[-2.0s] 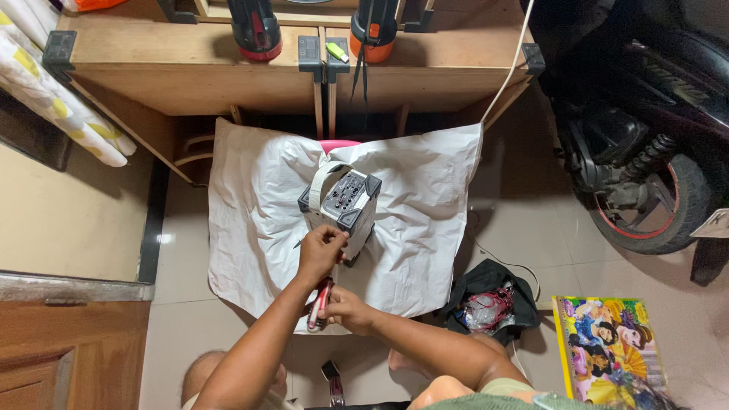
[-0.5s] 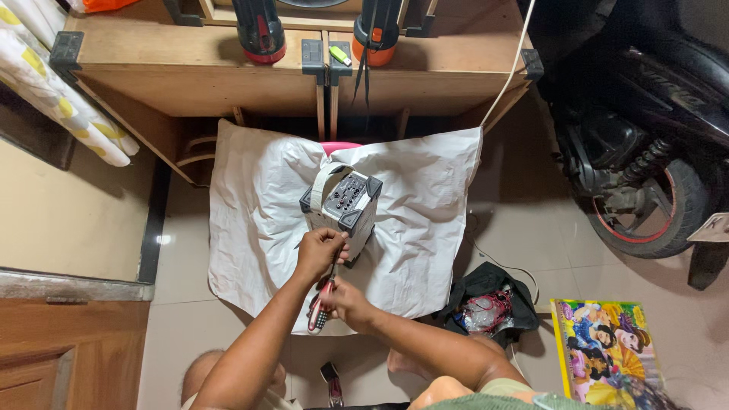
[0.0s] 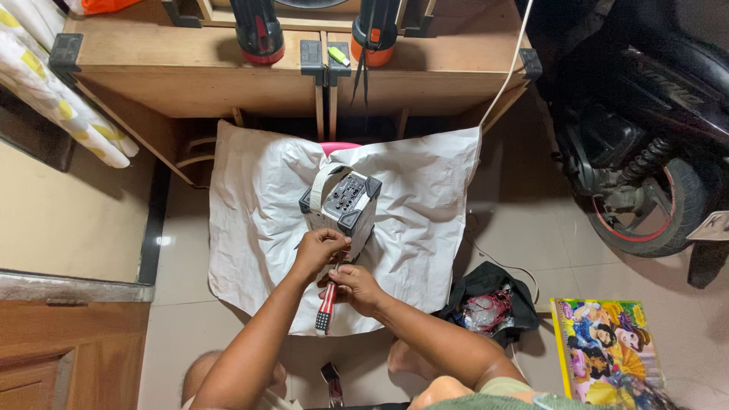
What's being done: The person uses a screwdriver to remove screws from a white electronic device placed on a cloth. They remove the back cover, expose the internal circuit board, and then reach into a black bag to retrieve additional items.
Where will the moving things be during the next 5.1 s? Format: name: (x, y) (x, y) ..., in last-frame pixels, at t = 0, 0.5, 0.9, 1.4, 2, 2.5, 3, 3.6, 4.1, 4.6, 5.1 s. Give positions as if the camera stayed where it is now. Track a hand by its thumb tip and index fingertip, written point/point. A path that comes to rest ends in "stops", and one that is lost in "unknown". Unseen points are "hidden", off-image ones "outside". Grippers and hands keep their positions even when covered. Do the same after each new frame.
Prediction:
red and white handled screwdriver: (329, 296) (329, 295) (333, 295) (343, 292) (363, 247) (374, 241) stops
black plastic corner protector: (350, 220) (350, 220) (350, 220) (350, 220) (350, 220) (350, 220) (347, 225) (343, 205) (332, 211) (344, 215) (347, 213)
left hand: (346, 240)/(343, 242) (341, 236)/(344, 242) (337, 238)/(344, 242) (329, 234)/(336, 236) (303, 251)/(299, 250) (308, 251)/(294, 245) (354, 236)/(332, 216) (336, 210)/(342, 198) (311, 216)/(341, 203) (332, 223)/(342, 203) (342, 216)/(334, 209)
right hand: (333, 270)/(328, 279) (339, 265)/(330, 272) (334, 268)/(334, 276) (338, 270)/(331, 274) (368, 234)/(360, 229) (381, 222)/(371, 217) stops

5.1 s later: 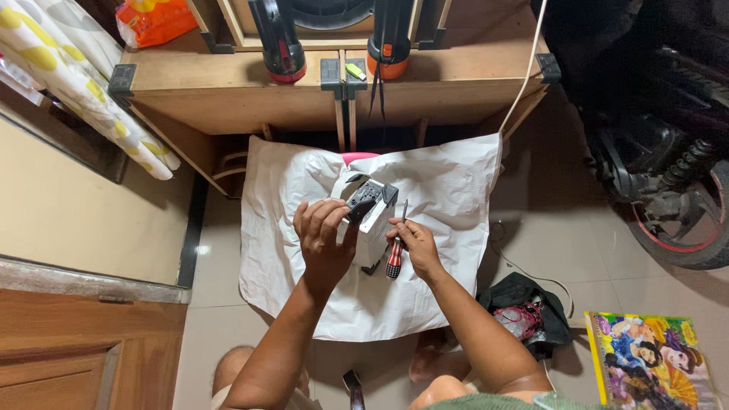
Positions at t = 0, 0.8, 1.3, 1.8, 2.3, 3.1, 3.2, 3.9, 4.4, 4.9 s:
red and white handled screwdriver: (398, 244) (398, 244) (398, 244) (397, 244) (403, 241) (413, 243) (413, 242) (415, 237) stops
white portable speaker with handle: (367, 219) (367, 219) (367, 219) (367, 219) (367, 219) (373, 224) (372, 224) (379, 230) stops
black plastic corner protector: (357, 211) (333, 201) (285, 197) (309, 243) (319, 250) stops
left hand: (356, 217)/(347, 209) (318, 206)/(349, 201) (299, 207)/(286, 199) (315, 246)/(300, 242) (312, 227)/(297, 219) (354, 189)/(331, 168) (356, 189)/(338, 176) (360, 200)/(357, 188) (359, 186)/(366, 188) (368, 194)/(372, 192)
right hand: (401, 225)/(391, 222) (401, 225)/(391, 223) (401, 225)/(391, 223) (401, 224)/(392, 222) (409, 219)/(398, 217) (421, 216)/(409, 213) (420, 215)/(408, 212) (425, 211)/(413, 209) stops

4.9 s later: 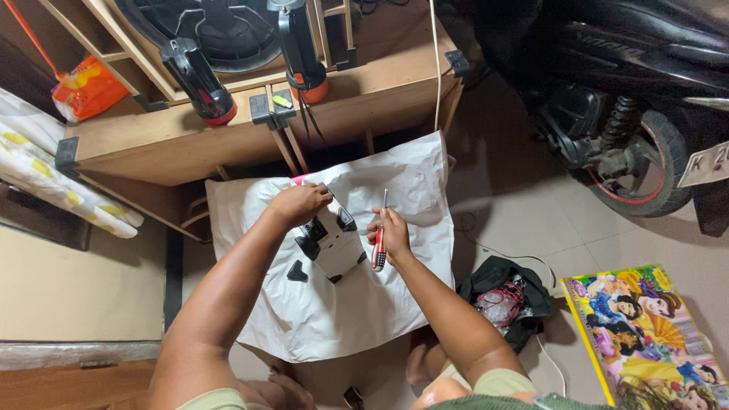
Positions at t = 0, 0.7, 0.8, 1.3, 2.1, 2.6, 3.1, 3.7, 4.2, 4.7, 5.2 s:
red and white handled screwdriver: (380, 236) (376, 240) (375, 241) (363, 238) (343, 224) (337, 229) (340, 233) (366, 241) (340, 296) (318, 298) (320, 299)
white portable speaker with handle: (331, 236) (330, 234) (330, 234) (319, 233) (309, 229) (304, 232) (308, 235) (306, 229) stops
white cloth sheet: (335, 253) (335, 253) (335, 253) (335, 253) (321, 251) (314, 239) (313, 241) (308, 236) stops
left hand: (320, 206)/(325, 204) (309, 197)/(320, 186) (306, 199)/(319, 186) (279, 199)/(284, 181) (293, 184)/(292, 184) (268, 166)/(267, 170) (270, 175)/(265, 170) (278, 200)/(273, 192) (322, 262)/(328, 260) (304, 262)/(308, 255) (308, 263)/(310, 256)
right hand: (385, 209)/(374, 211) (376, 217)/(364, 216) (375, 218)/(364, 217) (334, 223)/(341, 209) (322, 213)/(324, 212) (316, 216)/(319, 215) (321, 219)/(323, 217) (354, 218)/(349, 211) (329, 281)/(323, 285) (323, 295)/(307, 287) (325, 293)/(307, 289)

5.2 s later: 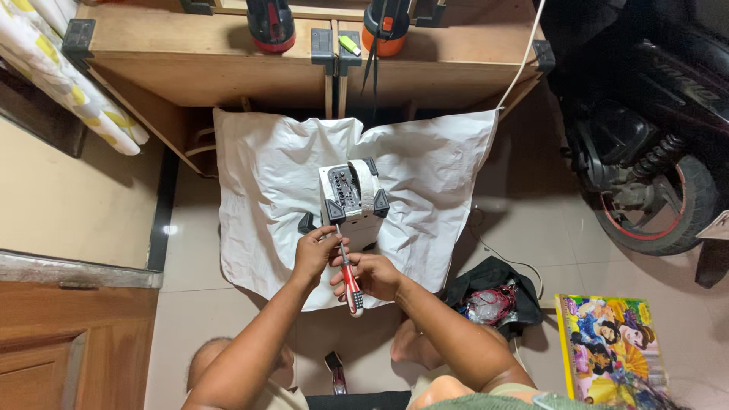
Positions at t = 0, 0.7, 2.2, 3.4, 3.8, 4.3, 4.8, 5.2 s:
right hand: (357, 273)/(335, 263) (356, 270)/(336, 268) (357, 269)/(341, 273) (362, 278)/(336, 270) (350, 282)/(349, 274) (354, 269)/(338, 267) (349, 270)/(348, 270) (345, 277)/(344, 275)

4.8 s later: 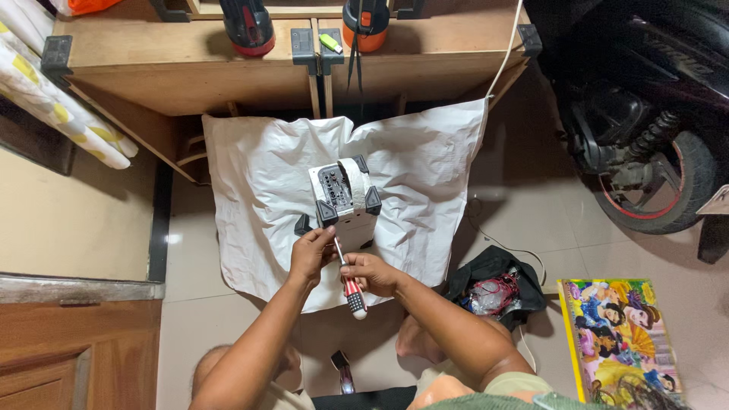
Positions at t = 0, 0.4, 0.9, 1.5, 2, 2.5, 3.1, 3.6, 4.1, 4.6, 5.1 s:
red and white handled screwdriver: (347, 280) (349, 283) (353, 285) (364, 259) (368, 254) (368, 254) (367, 253) (369, 254) (380, 240) (388, 230) (390, 233)
black plastic corner protector: (327, 213) (327, 213) (327, 213) (327, 213) (327, 213) (322, 214) (284, 216) (298, 238) (301, 247) stops
left hand: (331, 229)/(332, 234) (328, 228)/(334, 231) (331, 234)/(337, 234) (302, 236)/(301, 241) (296, 202)/(289, 196) (337, 223)/(314, 198) (299, 218)/(276, 202) (309, 246)/(290, 232) (308, 202)/(281, 188) (319, 193)/(309, 175) (323, 196)/(309, 176)
right hand: (344, 270)/(344, 269) (341, 277)/(340, 275) (338, 287)/(346, 288) (347, 260)/(358, 255) (352, 254)/(361, 249) (353, 255)/(359, 249) (353, 255)/(364, 253) (355, 255)/(361, 248) (368, 237)/(375, 234) (379, 221)/(381, 208) (382, 218)/(382, 208)

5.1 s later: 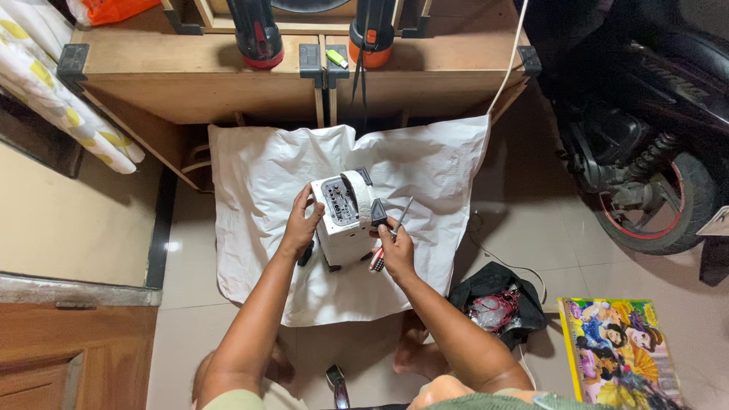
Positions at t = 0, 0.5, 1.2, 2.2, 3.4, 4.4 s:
red and white handled screwdriver: (388, 241) (393, 220) (386, 223) (380, 198) (360, 183) (346, 178)
left hand: (324, 203)/(310, 184) (345, 231)/(309, 218) (313, 206)/(318, 202) (318, 213)/(312, 206) (350, 208)/(350, 199) (350, 206)/(355, 197)
right hand: (381, 227)/(381, 217) (388, 205)/(385, 200) (379, 205)/(380, 193) (367, 184)/(370, 190) (368, 181)/(372, 155) (323, 179)/(358, 163)

